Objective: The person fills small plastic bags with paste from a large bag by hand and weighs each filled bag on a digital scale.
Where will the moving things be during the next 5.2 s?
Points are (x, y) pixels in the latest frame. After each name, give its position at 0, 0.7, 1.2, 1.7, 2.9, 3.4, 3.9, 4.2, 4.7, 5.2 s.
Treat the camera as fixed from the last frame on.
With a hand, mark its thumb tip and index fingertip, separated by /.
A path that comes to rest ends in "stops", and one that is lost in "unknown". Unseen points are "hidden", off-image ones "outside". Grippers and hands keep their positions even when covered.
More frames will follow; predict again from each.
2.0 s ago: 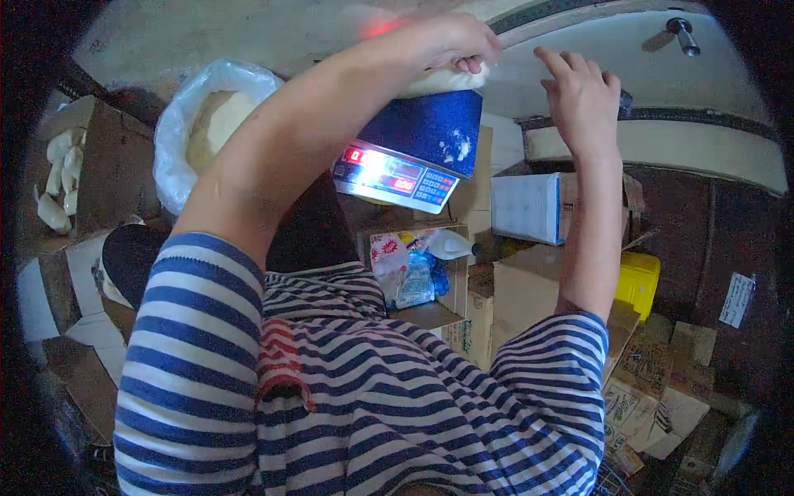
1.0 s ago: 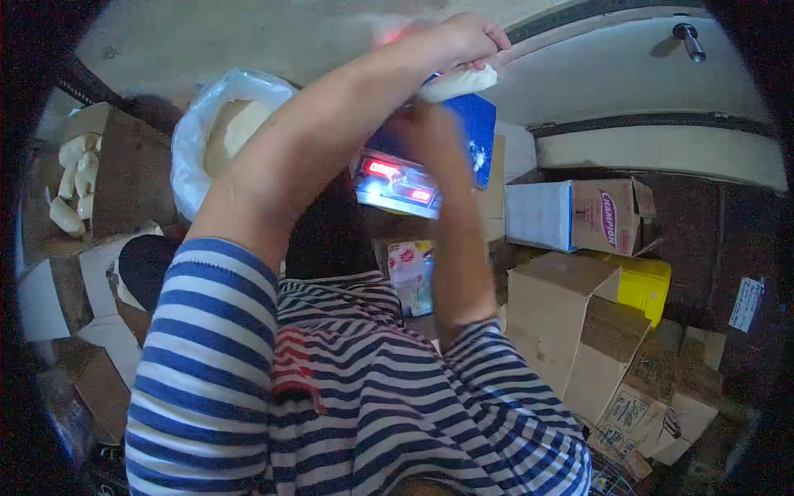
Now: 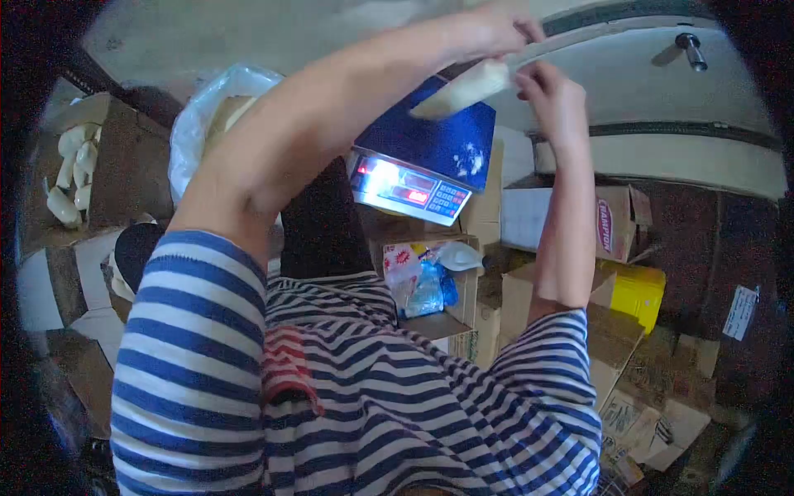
filled narrow plastic bag: (462, 91) (454, 72) (429, 113) (436, 125) (432, 125) (430, 120) (423, 63) (420, 47) (436, 105) (434, 115)
left hand: (519, 46)/(540, 44) (496, 38)/(512, 29) (476, 160)/(485, 146) (245, 112)/(253, 95) (202, 145)/(201, 123) (207, 158)/(206, 135) (206, 158)/(204, 136) (208, 156)/(206, 135) (215, 158)/(216, 140) (246, 159)/(242, 157)
right hand: (519, 76)/(524, 75) (504, 74)/(506, 73) (481, 156)/(484, 155) (476, 173)/(479, 166) (477, 175)/(475, 184) (482, 144)/(481, 150) (479, 8)/(486, 19) (486, 24)/(488, 34) (486, 138)/(484, 142) (474, 172)/(476, 169)

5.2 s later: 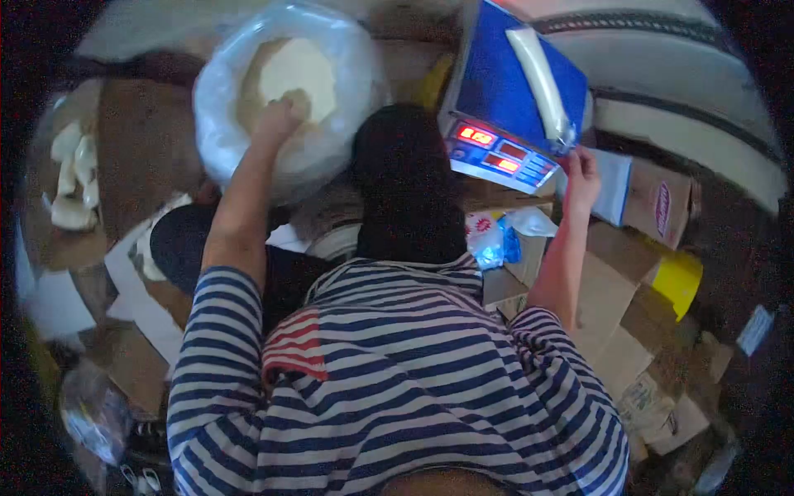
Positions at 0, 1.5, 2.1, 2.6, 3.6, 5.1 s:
clear plastic scoop: hidden (315, 115) (580, 201) (578, 183) (579, 182) (574, 174)
left hand: (297, 113)/(291, 110) (316, 80)/(304, 93) (171, 204)/(175, 184) (140, 205)/(149, 180) stops
right hand: (575, 154)/(576, 149) (324, 140)/(337, 101) (563, 220)/(588, 201) (576, 192)/(595, 181) (577, 187)/(587, 173) (567, 188)/(579, 176)

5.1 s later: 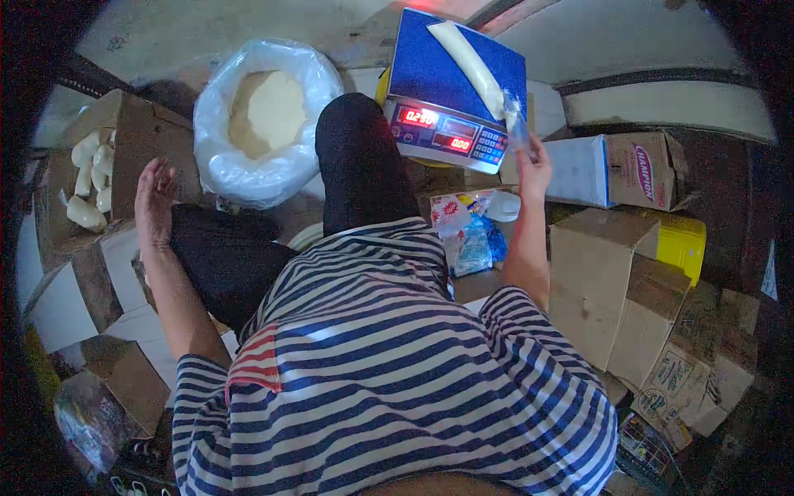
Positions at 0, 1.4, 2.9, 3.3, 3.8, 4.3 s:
filled narrow plastic bag: (471, 67) (466, 61) (478, 45) (472, 61) stops
clear plastic scoop: (517, 129) (253, 130) stops
right hand: (519, 148)/(530, 137) (467, 98)/(490, 84) (529, 55)/(533, 57) (513, 97)/(513, 96) (521, 129)/(532, 121) (514, 103)/(521, 101)

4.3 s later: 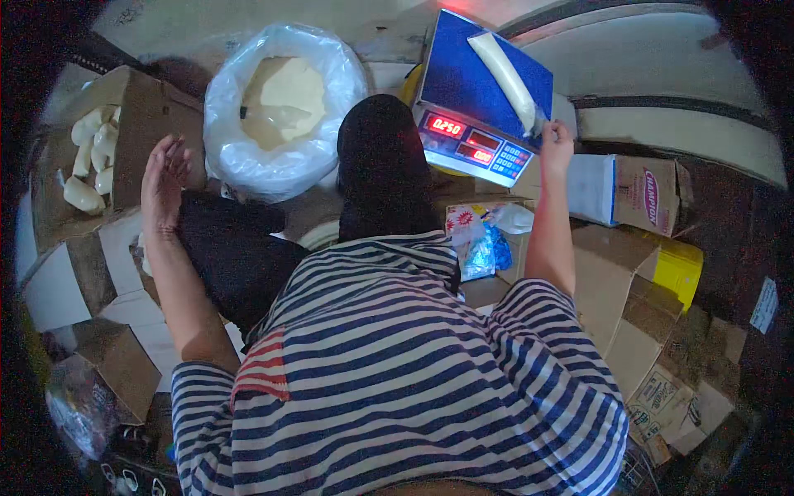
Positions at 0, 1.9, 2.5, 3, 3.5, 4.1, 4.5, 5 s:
filled narrow plastic bag: (505, 78) (182, 307) (182, 280) hidden hidden hidden hidden hidden
left hand: (157, 153)/(171, 138) (176, 311)/(177, 306) (147, 268)/(148, 263) (210, 353)/(215, 332) outside outside outside outside
right hand: (542, 124)/(548, 122) (343, 103)/(359, 72) (353, 89)/(365, 61) (373, 94)/(395, 63) (404, 118)/(429, 86) (500, 212)/(512, 188) (518, 241)/(532, 223) (468, 271)/(471, 265)

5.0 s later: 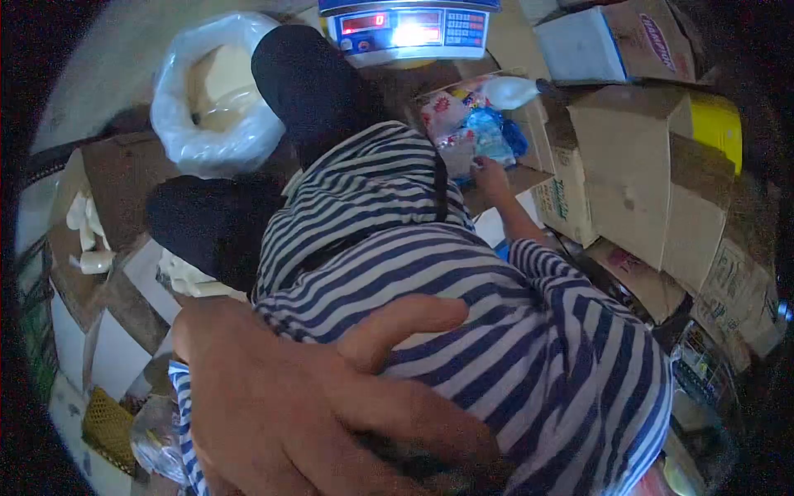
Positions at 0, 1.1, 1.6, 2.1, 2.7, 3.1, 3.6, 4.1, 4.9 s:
empty clear plastic bag: hidden hidden hidden (487, 135) (512, 101) outside (182, 99) (155, 100) (155, 52)
left hand: outside (241, 455)/(343, 414) (306, 270)/(303, 261) (304, 284)/(302, 271) (291, 264)/(290, 245) (270, 253)/(274, 246) (243, 217)/(247, 217) (123, 128)/(136, 94) (137, 104)/(144, 94)
right hand: (473, 163)/(476, 157) (440, 151)/(447, 145) (457, 151)/(461, 142) (523, 133)/(523, 132) (543, 86)/(540, 83) outside (154, 72)/(153, 72) (157, 51)/(162, 49) outside

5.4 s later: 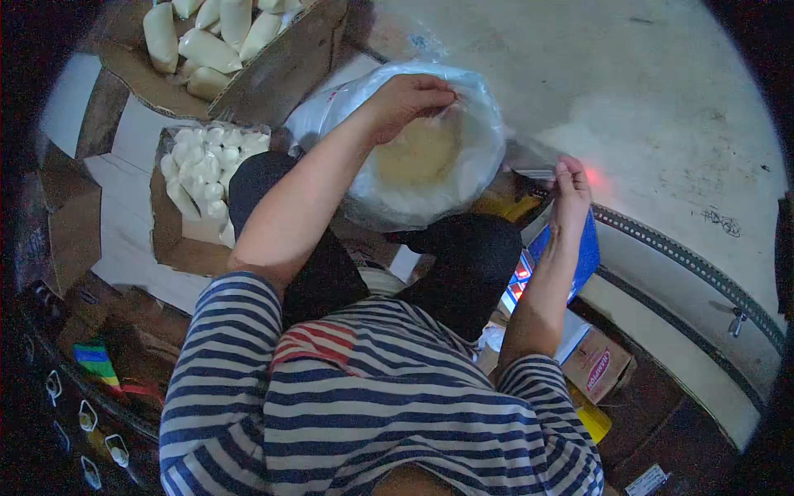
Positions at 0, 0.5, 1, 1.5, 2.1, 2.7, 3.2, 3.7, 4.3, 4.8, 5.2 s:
clear plastic scoop: (399, 150) (399, 150) (399, 150) (399, 150) (399, 150) (399, 150) (399, 150) (399, 150) (399, 150) (399, 150) (390, 126)
empty clear plastic bag: (509, 143) (440, 121) (430, 126) (434, 144) (445, 155) (433, 169) (432, 174) (449, 147) (432, 130) (417, 100) (439, 79)
left hand: (452, 97)/(455, 98) (444, 113)/(439, 103) (430, 114)/(429, 102) (433, 126)/(434, 118) (446, 133)/(447, 126) (439, 148)/(439, 140) (439, 153)/(439, 145) (457, 122)/(454, 113) (438, 112)/(436, 102) (424, 82)/(434, 75) (432, 68)/(442, 62)
right hand: (560, 165)/(562, 157) (447, 110)/(450, 105) (438, 119)/(446, 106) (493, 325)/(491, 314) (498, 338)/(499, 328) (504, 336)/(505, 327) (511, 331)/(512, 321) (536, 313)/(538, 300) (441, 118)/(446, 107) (431, 115)/(432, 112) (388, 121)/(402, 109)

